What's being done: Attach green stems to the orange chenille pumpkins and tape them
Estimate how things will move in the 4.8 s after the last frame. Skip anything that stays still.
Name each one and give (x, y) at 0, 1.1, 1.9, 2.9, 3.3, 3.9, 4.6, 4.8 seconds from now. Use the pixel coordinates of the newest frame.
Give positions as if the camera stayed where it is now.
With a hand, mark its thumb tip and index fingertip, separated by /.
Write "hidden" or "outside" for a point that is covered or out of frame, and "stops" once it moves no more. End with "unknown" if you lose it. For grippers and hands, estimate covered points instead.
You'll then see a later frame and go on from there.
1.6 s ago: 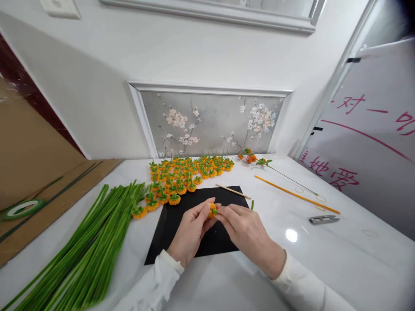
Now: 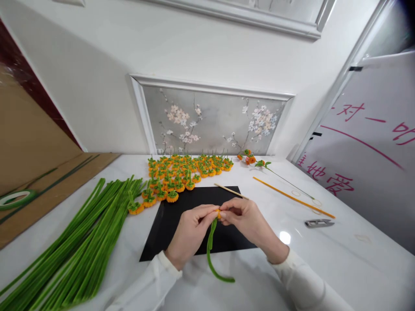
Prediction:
orange chenille pumpkin with green pipe-cleaner stem: (219, 214) (214, 209) (217, 216) (217, 212) (219, 222) (217, 225) (209, 212) (213, 215)
left hand: (218, 212)/(226, 211) (214, 205)/(213, 206) (218, 211)/(223, 209) (217, 208)/(219, 212) (222, 217)/(224, 221) (220, 219)/(219, 226) (212, 209)/(212, 209) (217, 212)/(215, 212)
right hand: (219, 212)/(220, 212) (217, 215)/(213, 207) (218, 207)/(218, 210) (222, 212)/(217, 211) (226, 203)/(221, 198) (238, 188)/(227, 191) (223, 213)/(216, 214) (229, 210)/(219, 205)

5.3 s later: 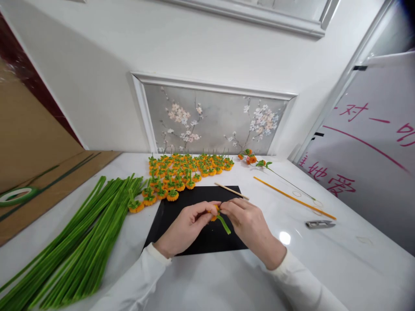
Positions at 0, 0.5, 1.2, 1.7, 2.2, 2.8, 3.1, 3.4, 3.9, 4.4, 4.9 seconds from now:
orange chenille pumpkin with green pipe-cleaner stem: (215, 213) (217, 215) (216, 210) (216, 211) (216, 217) (214, 216) (214, 219) (212, 221) (218, 211) (211, 219) (214, 219)
left hand: (216, 213)/(220, 217) (215, 214)/(222, 220) (215, 212)/(217, 209) (217, 211)/(216, 210) (217, 212)/(216, 213) (216, 220)/(216, 217) (220, 223)/(217, 220) (219, 223)/(215, 220) (211, 217)/(224, 207) (215, 222)/(219, 221) (221, 221)/(219, 215)
right hand: (225, 208)/(218, 211) (231, 209)/(220, 209) (221, 209)/(220, 215) (223, 214)/(216, 213) (224, 214)/(218, 217) (225, 213)/(219, 217) (226, 216)/(218, 221) (222, 222)/(216, 228) (219, 212)/(223, 226) (220, 220)/(217, 224) (224, 209)/(226, 212)

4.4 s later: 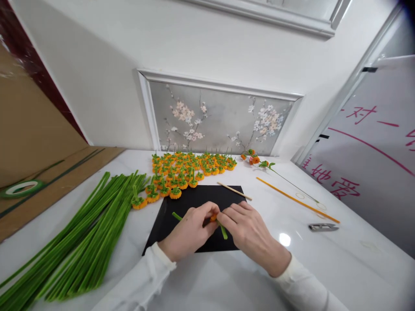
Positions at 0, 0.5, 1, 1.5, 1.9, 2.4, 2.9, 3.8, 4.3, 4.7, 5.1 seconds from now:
orange chenille pumpkin with green pipe-cleaner stem: (214, 218) (218, 217) (219, 210) (214, 204) (216, 203) (220, 205) (220, 206) (220, 216) (215, 218) (221, 214) (218, 222)
left hand: (219, 220)/(223, 220) (225, 220)/(223, 214) (223, 216)/(227, 206) (221, 206)/(220, 200) (216, 203)/(220, 198) (217, 207)/(221, 204) (219, 209)/(220, 207) (221, 213)/(225, 210) (214, 213)/(219, 210) (214, 216)/(226, 208) (217, 214)/(223, 210)
right hand: (224, 219)/(220, 223) (228, 207)/(229, 211) (223, 210)/(225, 213) (226, 205)/(227, 212) (222, 211)/(221, 213) (221, 206)/(222, 213) (222, 208)/(221, 206) (228, 215)/(223, 222) (227, 211)/(226, 217) (222, 212)/(224, 226) (227, 211)/(228, 220)

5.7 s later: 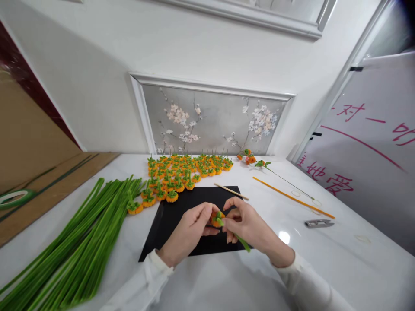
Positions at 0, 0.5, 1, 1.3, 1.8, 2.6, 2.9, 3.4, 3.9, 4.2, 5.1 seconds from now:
left hand: (216, 206)/(222, 215) (218, 210)/(215, 214) (218, 210)/(216, 216) (219, 210)/(216, 218) (221, 213)/(215, 219) (216, 210)/(214, 217) (219, 211)/(216, 219) (215, 206)/(218, 211) (217, 208)/(213, 212) (212, 207)/(210, 210) (216, 207)/(216, 206)
right hand: (221, 221)/(225, 211) (219, 217)/(224, 218) (215, 217)/(217, 213) (219, 216)/(221, 219) (225, 216)/(217, 224) (217, 213)/(220, 228) (222, 219)/(216, 228) (227, 208)/(223, 208) (227, 208)/(224, 215) (222, 215)/(220, 219) (229, 207)/(222, 210)

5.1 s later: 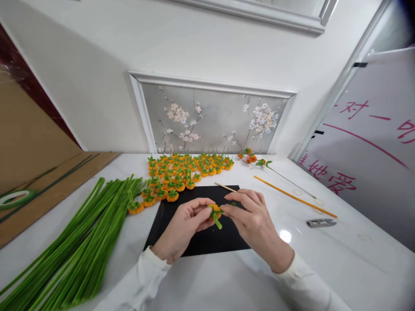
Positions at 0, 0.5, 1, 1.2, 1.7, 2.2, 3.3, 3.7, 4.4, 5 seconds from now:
orange chenille pumpkin with green pipe-cleaner stem: (215, 212) (215, 214) (214, 208) (214, 208) (216, 215) (217, 214) (215, 214) (215, 221) (219, 218) (219, 215)
left hand: (216, 207)/(216, 206) (217, 208)/(217, 209) (221, 215)/(220, 203) (219, 213)/(219, 201) (220, 213)/(216, 212) (220, 216)/(217, 217) (220, 212)/(216, 216) (223, 218)/(218, 222) (220, 212)/(222, 217) (221, 206)/(220, 214)
right hand: (230, 207)/(222, 210) (228, 210)/(221, 212) (225, 215)/(222, 219) (224, 216)/(219, 218) (228, 211)/(223, 214) (220, 209)/(223, 212) (221, 216)/(220, 219) (220, 226)/(218, 232) (228, 218)/(220, 227) (227, 208)/(224, 208)

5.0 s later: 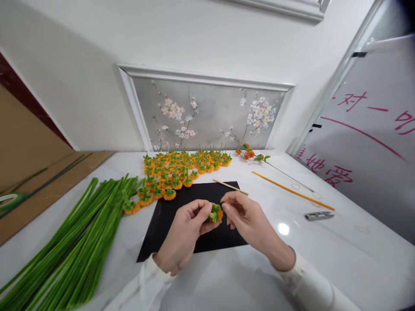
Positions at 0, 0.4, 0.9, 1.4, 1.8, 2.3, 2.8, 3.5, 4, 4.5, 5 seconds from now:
orange chenille pumpkin with green pipe-cleaner stem: (216, 213) (216, 212) (216, 212) (214, 213) (220, 220) (215, 211) (215, 218) (210, 222) (213, 239) (220, 225) (210, 238)
left hand: (218, 204)/(217, 212) (216, 204)/(217, 212) (217, 207)/(216, 204) (217, 208)/(219, 208) (224, 220)/(229, 215) (222, 216)/(220, 206) (223, 220)/(223, 214) (216, 221)/(220, 227) (220, 233)/(223, 237) (214, 224)/(222, 230) (217, 233)/(219, 236)
right hand: (225, 205)/(222, 205) (223, 210)/(223, 214) (226, 203)/(222, 205) (222, 214)/(217, 216) (225, 211)/(224, 219) (231, 203)/(226, 204) (230, 210)/(216, 214) (223, 217)/(222, 223) (226, 224)/(215, 230) (224, 220)/(220, 226) (224, 220)/(216, 228)

